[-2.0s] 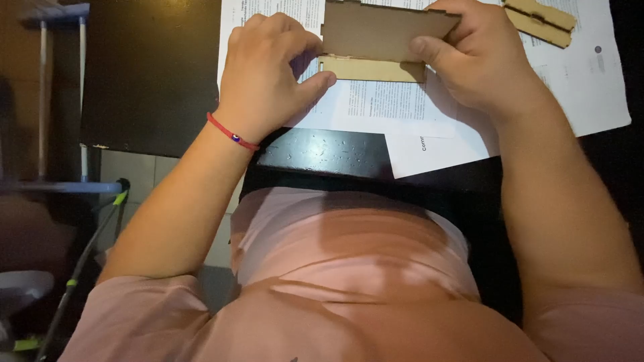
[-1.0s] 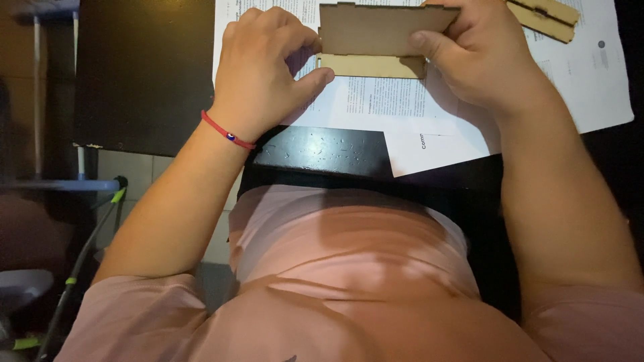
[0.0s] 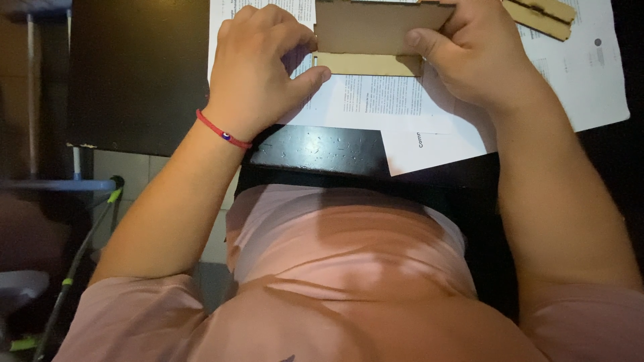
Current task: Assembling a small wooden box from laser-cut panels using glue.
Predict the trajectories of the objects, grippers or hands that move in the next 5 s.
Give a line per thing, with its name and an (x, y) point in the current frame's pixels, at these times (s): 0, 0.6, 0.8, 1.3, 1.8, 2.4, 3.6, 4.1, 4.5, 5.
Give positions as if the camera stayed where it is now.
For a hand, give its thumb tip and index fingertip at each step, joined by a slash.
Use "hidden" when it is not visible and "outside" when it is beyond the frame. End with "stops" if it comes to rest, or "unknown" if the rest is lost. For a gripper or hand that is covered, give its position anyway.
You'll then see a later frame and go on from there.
large wooden panel with tabs: (375, 28) (372, 19) (378, 10) outside outside outside outside outside outside outside
black Unipox glue tube: hidden hidden hidden (550, 104) (536, 100) (553, 87) (602, 112) (587, 89) (569, 112) (529, 32)
small black glue cap: hidden hidden hidden (522, 59) (506, 69) (512, 50) (512, 76) stops
left hand: (324, 73)/(313, 55) (322, 72)/(310, 58) (324, 71)/(318, 43) outside outside outside outside outside outside outside
right hand: (406, 37)/(399, 19) (407, 32)/(401, 12) (416, 9)/outside outside (524, 114)/(542, 105) (529, 98)/(545, 77) (583, 141)/(589, 37) (562, 182)/(605, 93) (558, 120)/(584, 118) (541, 51)/(558, 43)

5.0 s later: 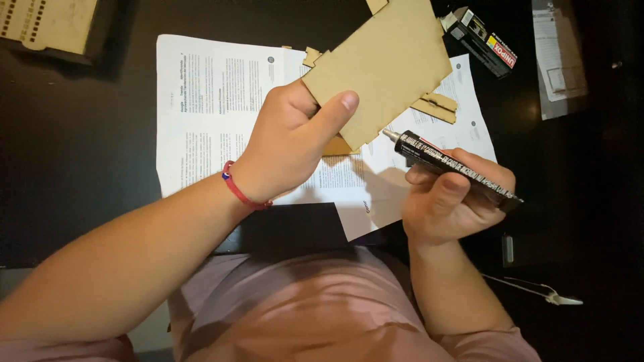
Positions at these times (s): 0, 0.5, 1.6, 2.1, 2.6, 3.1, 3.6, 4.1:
black Unipox glue tube: (453, 168) (442, 168) (467, 174) (434, 183) (430, 190) (454, 175) (461, 175) (489, 163)
left hand: (351, 96)/(362, 103) (351, 97)/(368, 97) (354, 100)/(370, 101) (354, 103)/(367, 107) (354, 102)/(370, 108) (355, 106)/(358, 124) (356, 107)/(367, 117) (357, 107)/(371, 113)
right hand: (460, 177)/(463, 158) (447, 179)/(458, 159) (466, 190)/(473, 167) (444, 199)/(418, 168) (432, 207)/(427, 188) (460, 189)/(471, 168) (464, 186)/(466, 166) (490, 176)/(498, 166)

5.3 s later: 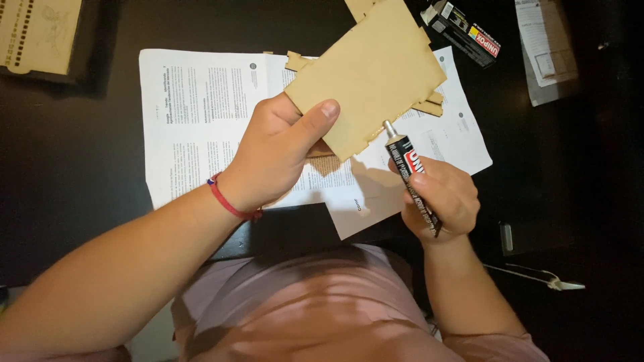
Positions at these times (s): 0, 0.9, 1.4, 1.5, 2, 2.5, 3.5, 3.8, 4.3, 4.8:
large wooden panel with tabs: (366, 80) (369, 82) (371, 81) (371, 83) (372, 91) (372, 92) (373, 93) (374, 93) (374, 97) (328, 108)
black Unipox glue tube: (413, 179) (453, 162) (477, 179) (497, 184) (488, 181) (473, 175) (475, 172) (478, 175) (474, 177) (448, 205)
left hand: (332, 107)/(352, 96) (332, 109)/(351, 98) (333, 111)/(352, 92) (336, 115)/(351, 99) (337, 123)/(317, 155) (338, 124)/(336, 142) (339, 124)/(339, 142) (339, 124)/(347, 135) (341, 126)/(304, 156) (292, 117)/(256, 129)
right hand: (406, 191)/(414, 179) (441, 177)/(461, 159) (476, 195)/(488, 169) (495, 199)/(506, 174) (481, 188)/(498, 171) (468, 182)/(478, 163) (469, 179)/(479, 160) (472, 180)/(482, 162) (469, 184)/(480, 165) (447, 224)/(459, 198)

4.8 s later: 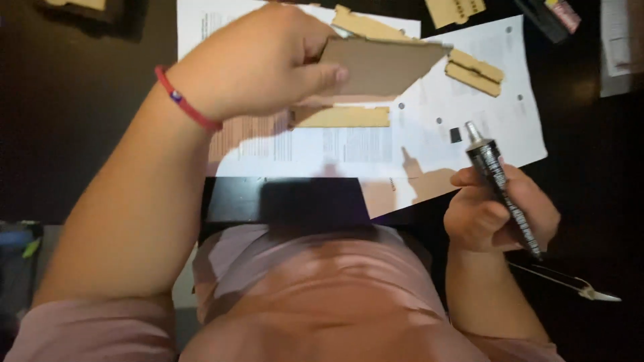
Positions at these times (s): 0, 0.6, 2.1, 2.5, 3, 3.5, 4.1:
large wooden panel with tabs: (380, 67) (375, 66) (366, 71) (366, 48) (401, 43) (419, 33) (429, 27)
black Unipox glue tube: (502, 191) (462, 191) (450, 188) (489, 170) (511, 172) (502, 199) (512, 161)
left hand: (338, 75)/(298, 84) (329, 76)/(310, 90) (312, 84)/(299, 93) (327, 54)/(300, 80) (359, 48)/(316, 70) (370, 46)/(359, 58) (370, 47)/(362, 53)
right hand: (500, 212)/(516, 185) (458, 206)/(474, 186) (447, 199)/(456, 178) (491, 177)/(495, 158) (514, 193)/(529, 164) (548, 223)/(504, 165) (485, 143)/(513, 86)

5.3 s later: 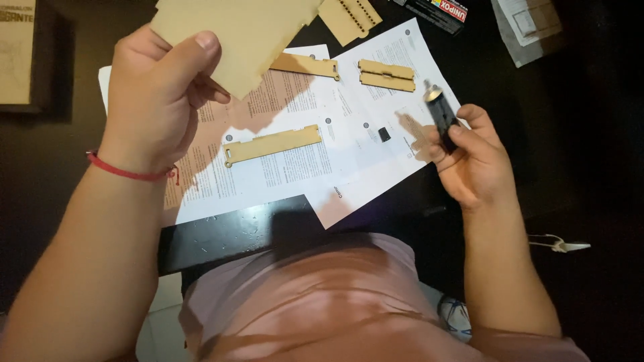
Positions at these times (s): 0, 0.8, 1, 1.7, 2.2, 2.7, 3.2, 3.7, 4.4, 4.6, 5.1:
large wooden panel with tabs: (236, 28) (283, 36) (264, 31) (222, 3) outside outside outside outside (189, 16) stops
black Unipox glue tube: (443, 119) (432, 154) (415, 169) (409, 115) stops
short notched wooden strip: (386, 69) (386, 69) (386, 69) (386, 69) (386, 69) (381, 67) (406, 32) (376, 45) (415, 56) (421, 60) (411, 51)
left hand: (210, 42)/(215, 46) (249, 68)/(254, 80) (235, 57)/(245, 63) (201, 30)/(211, 24) (180, 22)/(187, 15) (174, 24)/(180, 14) (195, 37)/(203, 27) (198, 38)/(211, 28) (175, 24)/(185, 18) (178, 25)/(188, 19) (182, 30)/(188, 21)
right hand: (449, 132)/(461, 115) (425, 156)/(425, 161) (419, 178)/(410, 148) (433, 114)/(416, 104) (430, 94)/(419, 92) (395, 77)/(392, 67) (423, 42)/(409, 43) (381, 59)/(392, 37) (428, 24)/(415, 40) (423, 25)/(415, 48) (405, 56)/(402, 46)

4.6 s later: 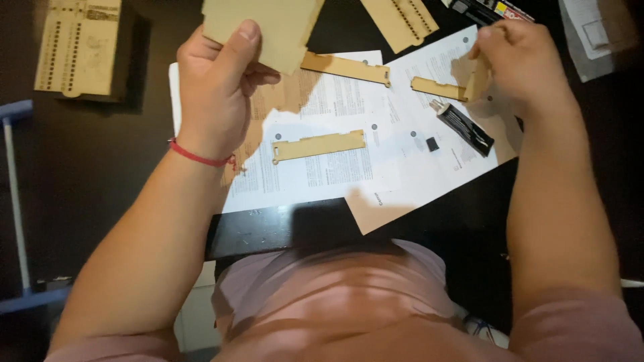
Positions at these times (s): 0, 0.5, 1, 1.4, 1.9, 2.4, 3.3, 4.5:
large wooden panel with tabs: (264, 24) (264, 22) (270, 18) (274, 17) (272, 25) (270, 26) (284, 11) (284, 27)
short notched wooden strip: (480, 70) (469, 60) (472, 67) (470, 60) (466, 64) (450, 59) stops
short notched wooden strip: (439, 89) (439, 89) (439, 89) (439, 89) (439, 89) (437, 85) (456, 33) (393, 33)
left hand: (250, 29)/(257, 23) (253, 34)/(258, 25) (256, 38)/(255, 43) (257, 41)/(255, 56) (260, 41)/(260, 49) (258, 40)/(256, 46) (265, 40)/(269, 36) (264, 37)/(264, 52)
right hand: (486, 34)/(474, 57) (462, 65)/(460, 54) (477, 52)/(471, 36) (479, 50)/(477, 22) (462, 65)/(451, 57) (437, 96)/(434, 84) (456, 32)/(445, 12) (396, 41)/outside

